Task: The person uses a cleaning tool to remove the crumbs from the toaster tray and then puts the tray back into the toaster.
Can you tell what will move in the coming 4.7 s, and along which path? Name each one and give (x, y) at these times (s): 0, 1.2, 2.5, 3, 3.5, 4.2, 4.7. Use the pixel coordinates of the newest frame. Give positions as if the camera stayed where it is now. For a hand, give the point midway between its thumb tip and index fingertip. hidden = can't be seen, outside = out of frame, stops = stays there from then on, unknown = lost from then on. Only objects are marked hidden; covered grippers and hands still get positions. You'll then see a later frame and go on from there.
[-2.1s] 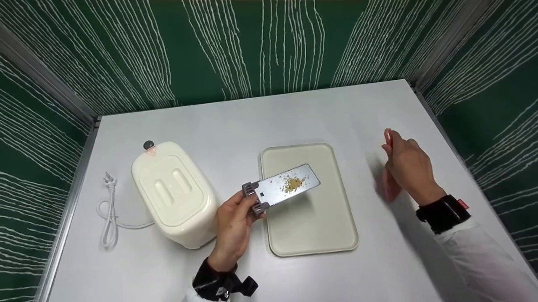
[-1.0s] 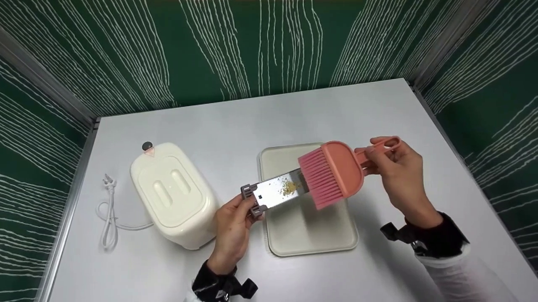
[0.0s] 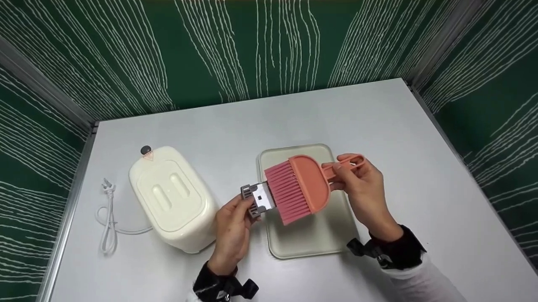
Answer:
metal toaster crumb tray: (264, 196) (265, 195) (265, 193) (271, 192) (275, 191) stops
pink hand brush: (308, 184) (315, 186) (314, 185) (323, 181) (334, 177) (348, 172) (356, 170)
right hand: (346, 162) (354, 166) (353, 165) (362, 160) (373, 155) (387, 150) (395, 148)

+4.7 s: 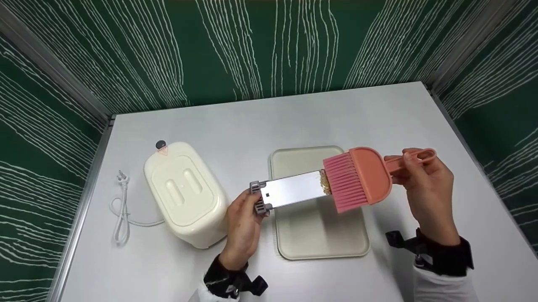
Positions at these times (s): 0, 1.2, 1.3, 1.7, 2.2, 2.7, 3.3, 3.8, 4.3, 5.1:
metal toaster crumb tray: (289, 190) (275, 193) (272, 194) (267, 196) (274, 195) (282, 192) (285, 190) stops
pink hand brush: (372, 175) (331, 181) (325, 184) (312, 190) (322, 188) (338, 183) (352, 177) (360, 175) (366, 174) (375, 172)
right hand: (414, 154) (375, 165) (368, 168) (352, 175) (362, 170) (378, 163) (393, 157) (403, 154) (409, 152) (421, 149)

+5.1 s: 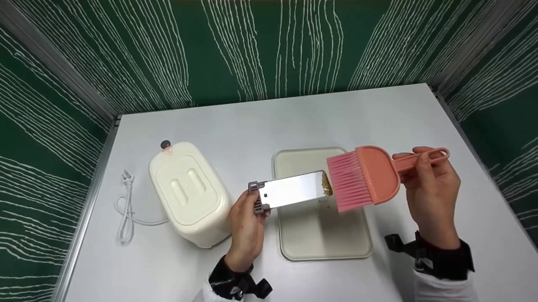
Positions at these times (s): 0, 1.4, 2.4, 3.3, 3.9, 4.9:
metal toaster crumb tray: (289, 190) (269, 195) (273, 195) (285, 193) stops
pink hand brush: (379, 174) (321, 183) (326, 188) (349, 182) (363, 178) (377, 177)
right hand: (426, 151) (361, 176) (364, 175) (387, 163) (402, 159) (418, 156)

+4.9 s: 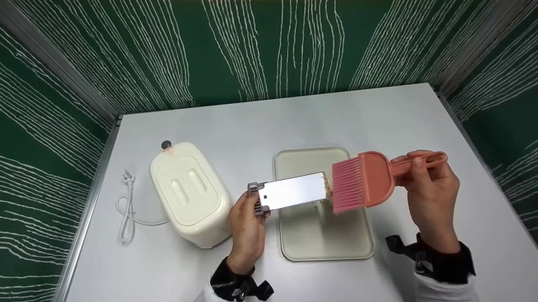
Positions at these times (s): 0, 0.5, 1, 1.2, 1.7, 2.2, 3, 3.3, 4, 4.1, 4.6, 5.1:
metal toaster crumb tray: (288, 192) (284, 193) (268, 198) (265, 199) (268, 198) (279, 196) (288, 194) (289, 194) (290, 193) (290, 193) (290, 192) (285, 193)
pink hand brush: (378, 178) (350, 177) (317, 190) (313, 192) (316, 193) (334, 186) (356, 179) (365, 179) (370, 181) (372, 182) (379, 178) (349, 180)
right hand: (420, 156) (393, 163) (358, 177) (352, 181) (352, 183) (372, 172) (394, 163) (403, 162) (409, 162) (410, 162) (421, 159) (390, 166)

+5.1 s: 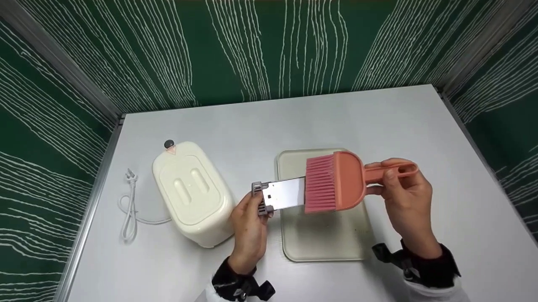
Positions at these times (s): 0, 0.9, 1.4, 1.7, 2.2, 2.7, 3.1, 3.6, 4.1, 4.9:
metal toaster crumb tray: (287, 193) (269, 198) (275, 196) (280, 195) (287, 194) stops
pink hand brush: (351, 180) (317, 192) (328, 188) (338, 185) (350, 183) (361, 179) (367, 179) (370, 183) (372, 186) (362, 181)
right hand: (393, 166) (355, 182) (366, 175) (376, 172) (387, 168) (400, 164) (406, 162) stops

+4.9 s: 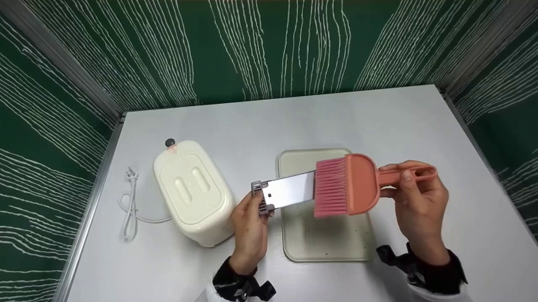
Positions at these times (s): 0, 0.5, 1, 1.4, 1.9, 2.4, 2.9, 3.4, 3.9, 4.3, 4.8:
metal toaster crumb tray: (290, 190) (274, 197) (271, 198) (277, 196) (285, 194) (290, 192) (292, 192) (293, 191) (293, 189) (286, 192) (272, 196)
pink hand brush: (364, 183) (327, 188) (321, 191) (331, 187) (346, 183) (361, 180) (371, 180) (376, 183) (387, 177) (357, 176) (328, 184)
right hand: (410, 168) (368, 178) (360, 181) (371, 175) (385, 169) (401, 164) (411, 164) (418, 164) (436, 160) (405, 165) (372, 175)

